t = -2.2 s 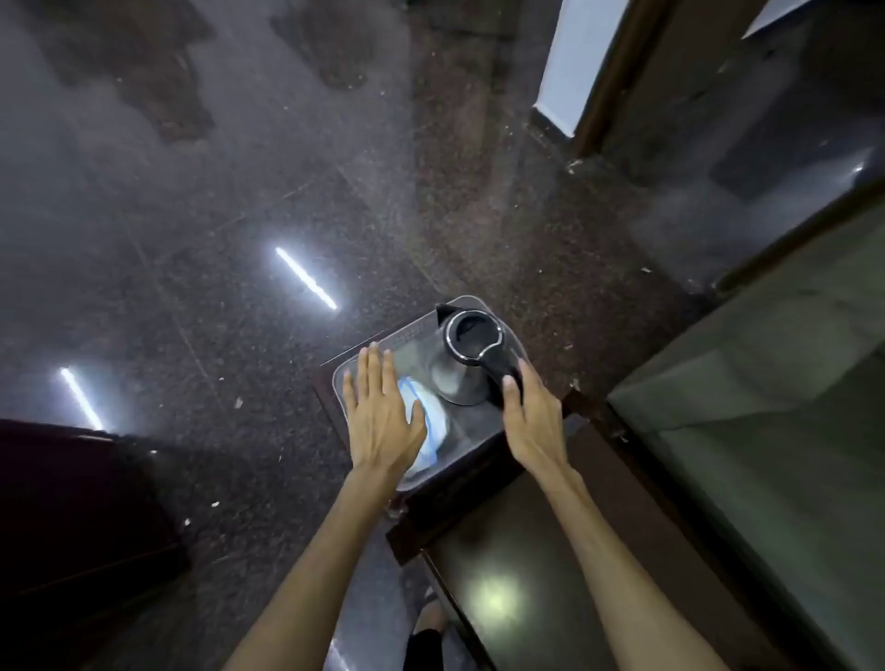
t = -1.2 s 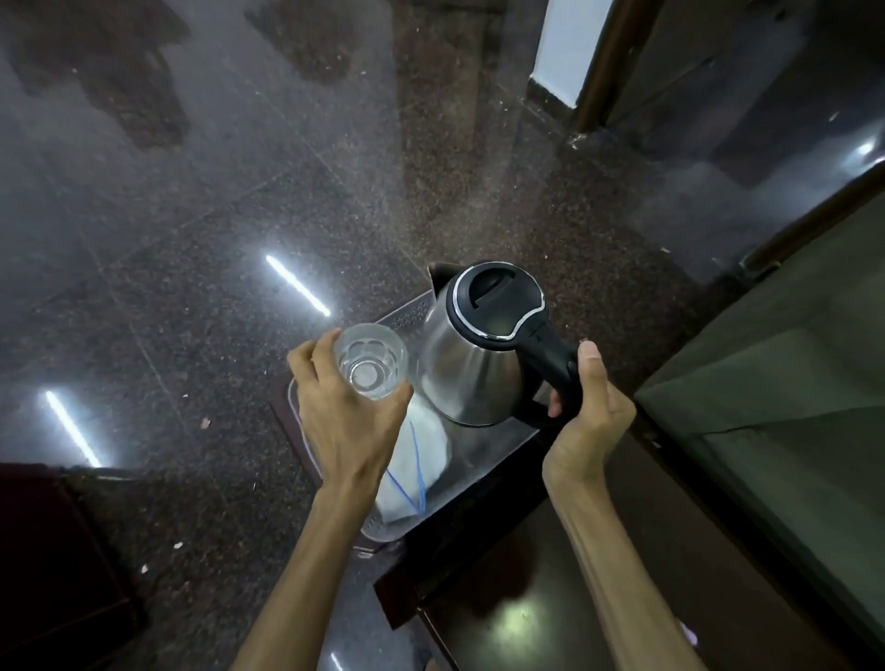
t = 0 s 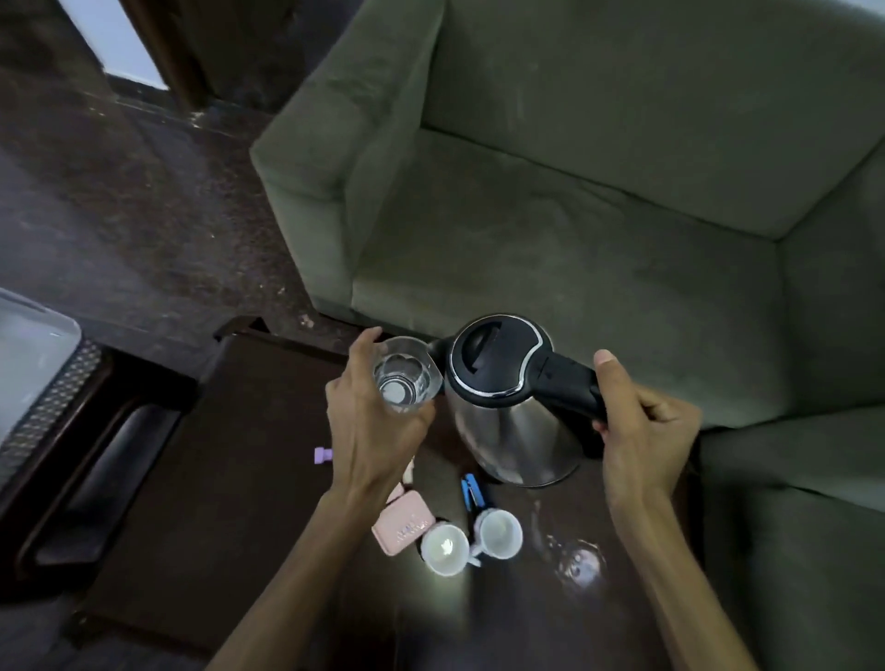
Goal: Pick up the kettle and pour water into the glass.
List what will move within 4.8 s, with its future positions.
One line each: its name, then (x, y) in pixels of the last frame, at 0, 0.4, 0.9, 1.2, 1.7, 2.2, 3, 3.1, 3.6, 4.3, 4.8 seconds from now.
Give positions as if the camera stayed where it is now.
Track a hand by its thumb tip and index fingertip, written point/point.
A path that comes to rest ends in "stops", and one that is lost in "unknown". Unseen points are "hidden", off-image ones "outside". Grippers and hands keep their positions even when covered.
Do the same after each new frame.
steel electric kettle: (512, 401) (589, 446) (570, 464) (565, 465) (558, 467) (554, 468) (556, 472) (556, 472) (553, 474) (555, 465) (530, 408)
clear drinking glass: (404, 374) (461, 415) (460, 441) (461, 445) (460, 450) (457, 451) (455, 453) (456, 453) (454, 452) (446, 431) (440, 440)
left hand: (432, 395)/(380, 327) (494, 442)/(453, 377) (484, 471)/(452, 406) (483, 475)/(451, 409) (481, 483)/(449, 416) (475, 481)/(445, 416) (469, 486)/(443, 419) (470, 487)/(443, 420) (471, 485)/(441, 418) (481, 461)/(437, 399) (474, 465)/(440, 415)
right hand: (602, 350)/(608, 430) (626, 379)/(671, 448) (568, 392)/(631, 444) (560, 392)/(620, 444) (550, 395)/(613, 444) (544, 397)/(605, 445) (544, 401)/(612, 448) (543, 402)/(611, 449) (541, 407)/(612, 454) (647, 415)/(644, 488) (627, 386)/(618, 458)

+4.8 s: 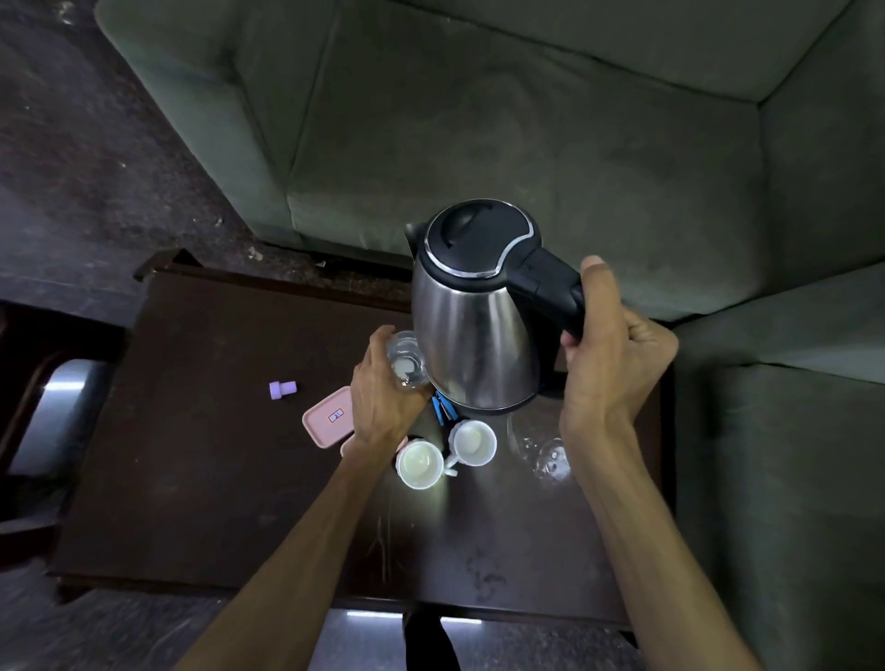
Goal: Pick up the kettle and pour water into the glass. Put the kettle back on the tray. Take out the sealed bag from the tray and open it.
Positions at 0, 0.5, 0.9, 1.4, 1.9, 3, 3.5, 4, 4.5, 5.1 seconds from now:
steel electric kettle: (481, 304) (466, 293) (341, 279) outside outside outside stops
zip bag with blue seal: hidden hidden hidden outside outside outside outside (201, 428) (373, 457) (383, 455)
left hand: (438, 378)/(396, 332) (425, 393)/(400, 334) (257, 328)/(255, 290) outside outside outside outside (119, 429)/(116, 456) (414, 500)/(403, 512) (423, 501)/(414, 505)
right hand: (591, 262)/(582, 348) (565, 256)/(546, 328) (416, 226)/(420, 311) outside outside outside outside (163, 425)/(162, 385) (424, 493)/(415, 490) (428, 490)/(428, 485)

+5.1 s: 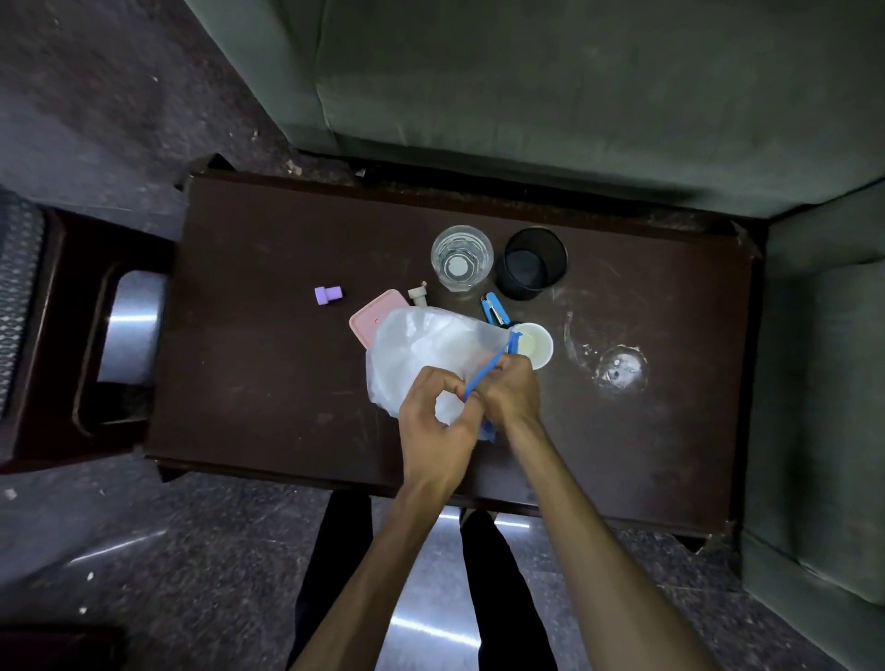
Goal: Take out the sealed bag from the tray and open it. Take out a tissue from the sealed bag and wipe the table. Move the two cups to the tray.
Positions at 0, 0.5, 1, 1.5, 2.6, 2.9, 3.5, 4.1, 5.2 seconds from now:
zip bag with blue seal: (431, 357) (424, 351) (415, 353) (402, 352) (411, 325) (411, 323) (284, 283) (218, 309) (220, 306)
white tissue: hidden hidden hidden (467, 368) (560, 246) (530, 252) (539, 258) stops
white cup: (441, 359) (441, 359) (441, 359) (441, 359) (441, 359) (441, 359) (441, 359) (441, 359) (472, 360)
left hand: (473, 397)/(464, 401) (448, 379)/(439, 398) (432, 376)/(425, 394) (429, 370)/(422, 388) (441, 328)/(435, 347) (440, 334)/(433, 354) (284, 306)/(275, 324) (190, 347)/(185, 337) (466, 396)/(470, 388)
right hand: (479, 390)/(478, 385) (457, 372)/(478, 368) (461, 360)/(478, 355) (489, 366)/(457, 352) (581, 235)/(573, 216) (517, 247)/(546, 211) (318, 302)/(295, 299) (275, 325)/(254, 316) (525, 384)/(518, 370)

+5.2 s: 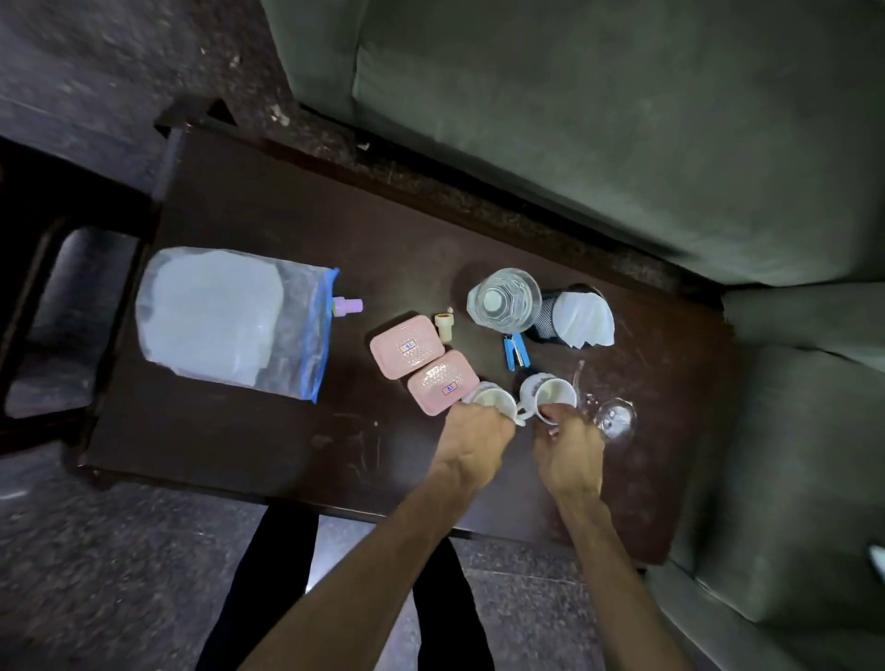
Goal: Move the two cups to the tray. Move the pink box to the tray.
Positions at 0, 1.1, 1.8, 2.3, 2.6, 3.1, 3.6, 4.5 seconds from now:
white cup: (494, 403) (49, 353) outside outside stops
white cup: (552, 397) (201, 267) outside outside stops
left hand: (486, 441)/(489, 431) (126, 389)/(117, 403) outside outside (180, 327)/(177, 319) (405, 388)/(407, 327) (400, 385)/(404, 322) (211, 294)/(208, 271)
right hand: (541, 434)/(535, 417) (178, 321)/(176, 300) outside outside (218, 310)/(213, 297) (421, 416)/(476, 361) (409, 402)/(459, 355) (298, 361)/(301, 376)

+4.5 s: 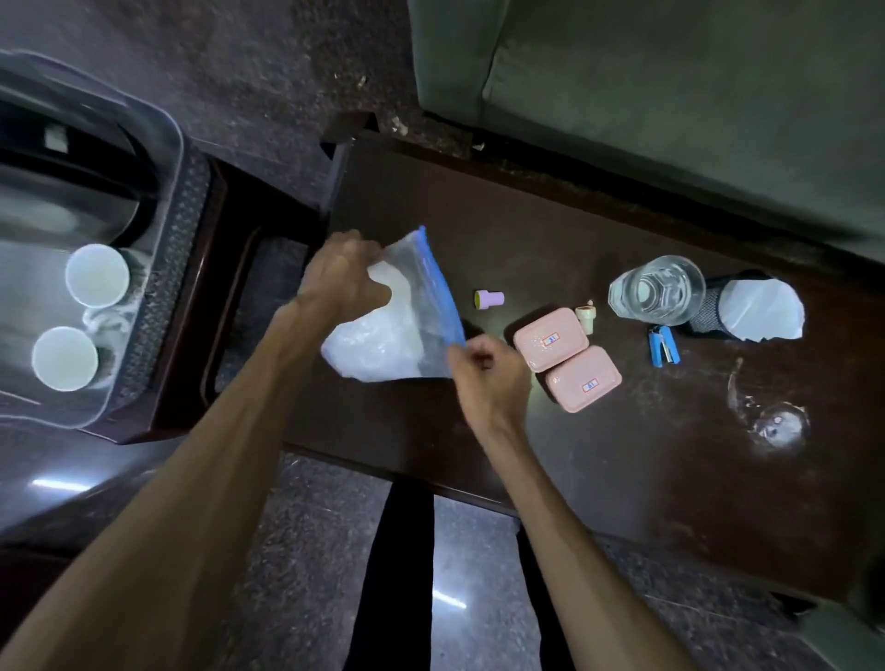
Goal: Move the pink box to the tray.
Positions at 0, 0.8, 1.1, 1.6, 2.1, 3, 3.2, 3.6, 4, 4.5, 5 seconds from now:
zip bag with blue seal: (394, 318) (209, 288) (21, 318) outside (17, 306) (14, 324) stops
pink lidded box: (550, 339) (550, 339) (550, 339) (550, 339) (550, 339) (550, 339) (550, 339) (562, 337) (483, 337) (76, 282) outside
pink lidded box: (584, 379) (584, 379) (584, 379) (584, 379) (584, 379) (584, 379) (584, 379) (578, 379) (525, 366) (160, 298) outside
left hand: (377, 289)/(372, 269) (154, 297)/(153, 283) outside outside (59, 353)/outside (358, 319)/(363, 300) (466, 358)/(470, 328) (549, 367)/(545, 310) (486, 366)/(470, 311) (84, 323)/(5, 269) outside
right hand: (455, 351)/(458, 365) (250, 266)/(215, 242) (17, 287)/(14, 319) outside outside/(66, 343) (391, 306)/(374, 301) (513, 348)/(510, 324) (550, 406)/(609, 354) (504, 390)/(551, 332) (116, 341)/(157, 246) outside

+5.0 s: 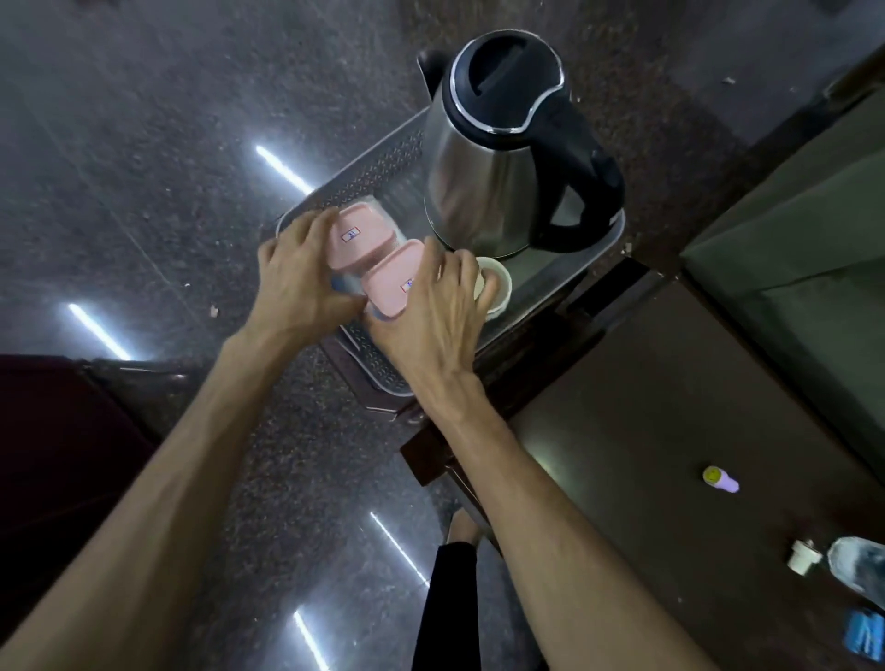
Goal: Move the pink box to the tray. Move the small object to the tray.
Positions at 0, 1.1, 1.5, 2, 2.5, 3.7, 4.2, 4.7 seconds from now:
pink lidded box: (397, 278) hidden hidden (415, 280) (415, 280) hidden hidden hidden
small purple bottle-shaped object: (720, 479) (720, 479) (730, 493) (685, 415) (448, 246) hidden hidden hidden
small cream-colored object: (803, 556) (803, 556) (783, 556) (705, 444) (482, 263) hidden hidden hidden
small blue stapler: (864, 634) (864, 634) (864, 634) (864, 634) (864, 634) (864, 634) (864, 636) (772, 578)
left hand: (365, 298)/(342, 216) (731, 543)/(740, 506) (735, 504)/(743, 484) (705, 422)/(710, 413) (460, 235)/(448, 239) (836, 608)/(827, 598) outside/(860, 656) (769, 584)/(766, 551)
right hand: (364, 298)/(426, 246) (809, 576)/(820, 559) (790, 561)/(800, 544) (707, 446)/(715, 430) (469, 263)/(482, 259) (842, 620)/(839, 606) (864, 648)/outside (770, 594)/(786, 587)

